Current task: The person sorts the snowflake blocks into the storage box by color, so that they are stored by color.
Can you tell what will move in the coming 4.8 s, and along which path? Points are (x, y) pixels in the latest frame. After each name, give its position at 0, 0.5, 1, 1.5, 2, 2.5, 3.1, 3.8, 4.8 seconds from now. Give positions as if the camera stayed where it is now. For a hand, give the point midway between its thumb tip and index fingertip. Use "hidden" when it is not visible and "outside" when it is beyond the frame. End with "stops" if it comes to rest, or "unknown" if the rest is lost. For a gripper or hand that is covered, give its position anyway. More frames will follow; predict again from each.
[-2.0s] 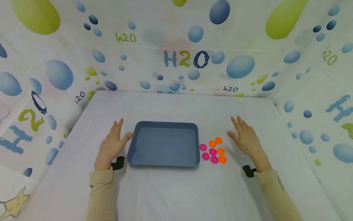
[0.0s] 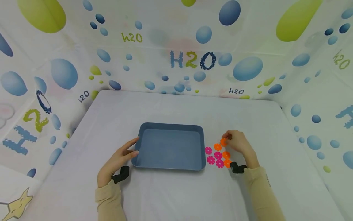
orange snowflake block: (224, 142) (202, 125) (172, 125) (151, 128) (148, 132) stops
right hand: (220, 139) (200, 123) (169, 123) (148, 127) (146, 131) (145, 132) (146, 132) (148, 126) (197, 123)

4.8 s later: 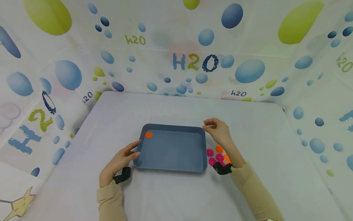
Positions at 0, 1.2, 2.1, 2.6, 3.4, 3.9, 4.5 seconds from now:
orange snowflake block: (220, 149) (220, 149) (220, 148) (221, 149) (217, 136) (205, 128) (182, 126)
right hand: (199, 124) (215, 145) (213, 146) (218, 145) (216, 135) (204, 126) (182, 124)

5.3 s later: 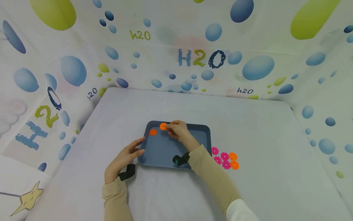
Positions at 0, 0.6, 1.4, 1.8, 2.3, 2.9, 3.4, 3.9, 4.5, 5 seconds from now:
right hand: (163, 124) (161, 128) (162, 130) (162, 130) (162, 131) (166, 126) (179, 120) (194, 121) (215, 126) (223, 140)

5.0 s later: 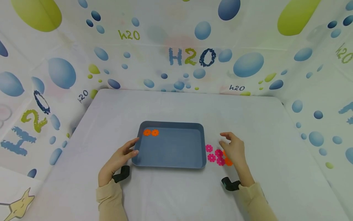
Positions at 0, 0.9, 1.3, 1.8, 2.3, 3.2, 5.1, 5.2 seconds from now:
orange snowflake block: (226, 153) (227, 153) (227, 153) (229, 152) (229, 152) (226, 147) (201, 124) (197, 124)
right hand: (216, 138) (221, 150) (222, 150) (222, 151) (223, 152) (223, 144) (200, 123) (196, 122)

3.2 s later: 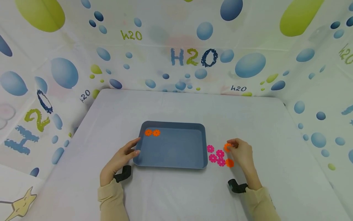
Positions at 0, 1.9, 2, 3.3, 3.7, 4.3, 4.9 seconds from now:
orange snowflake block: (228, 147) (203, 124) (198, 124) (164, 126) (165, 130) stops
right hand: (225, 145) (202, 123) (198, 123) (164, 125) (164, 127) stops

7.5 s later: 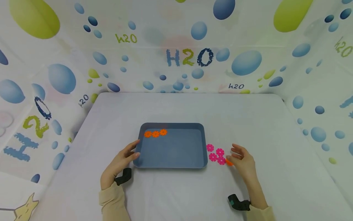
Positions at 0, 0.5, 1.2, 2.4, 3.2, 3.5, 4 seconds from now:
orange snowflake block: (229, 162) (230, 161) (230, 160) (231, 161) (222, 146) (215, 135) (199, 121)
right hand: (226, 150) (229, 156) (228, 158) (227, 160) (220, 143) (215, 132) (201, 121)

